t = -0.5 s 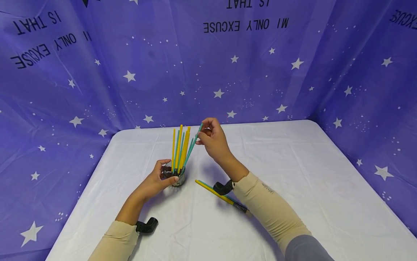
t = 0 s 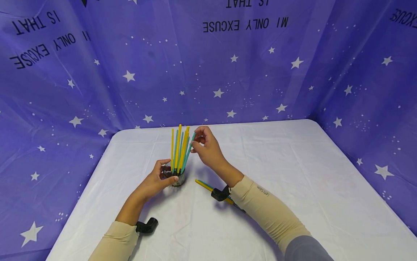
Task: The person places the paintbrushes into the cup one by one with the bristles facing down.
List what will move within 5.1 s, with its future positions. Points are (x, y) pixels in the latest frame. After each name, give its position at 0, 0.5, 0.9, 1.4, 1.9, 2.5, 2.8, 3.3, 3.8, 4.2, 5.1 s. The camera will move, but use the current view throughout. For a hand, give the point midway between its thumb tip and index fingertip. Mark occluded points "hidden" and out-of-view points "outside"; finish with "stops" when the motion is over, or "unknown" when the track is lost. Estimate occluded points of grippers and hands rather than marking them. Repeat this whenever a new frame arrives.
thin teal paintbrush: (210, 187) (210, 187) (210, 187) (210, 187) (210, 187) (224, 195) (224, 195) (223, 194) (225, 189) (224, 185) (212, 164)
right hand: (192, 138) (195, 140) (197, 149) (198, 173) (202, 183) (203, 184) (203, 185) (204, 184) (205, 174) (205, 166) (212, 135)

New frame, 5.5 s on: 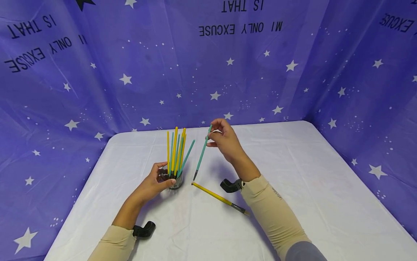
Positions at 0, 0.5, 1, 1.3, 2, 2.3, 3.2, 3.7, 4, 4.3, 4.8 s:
thin teal paintbrush: (201, 156) (196, 148) (189, 152) (189, 154) (186, 160) stops
right hand: (210, 129) (207, 126) (199, 131) (199, 132) (193, 140) (188, 143) (191, 149) (188, 167) (189, 173) (191, 176) (194, 183)

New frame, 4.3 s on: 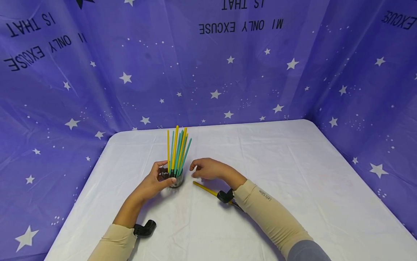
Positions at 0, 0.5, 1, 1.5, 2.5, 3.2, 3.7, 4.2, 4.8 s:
wide yellow paintbrush: (216, 194) (216, 194) (216, 194) (217, 195) (220, 189) (211, 173) (203, 160) (195, 145) (187, 151)
right hand: (191, 175) (194, 182) (194, 184) (195, 185) (197, 173) (201, 146) (206, 131) (210, 119) (199, 127)

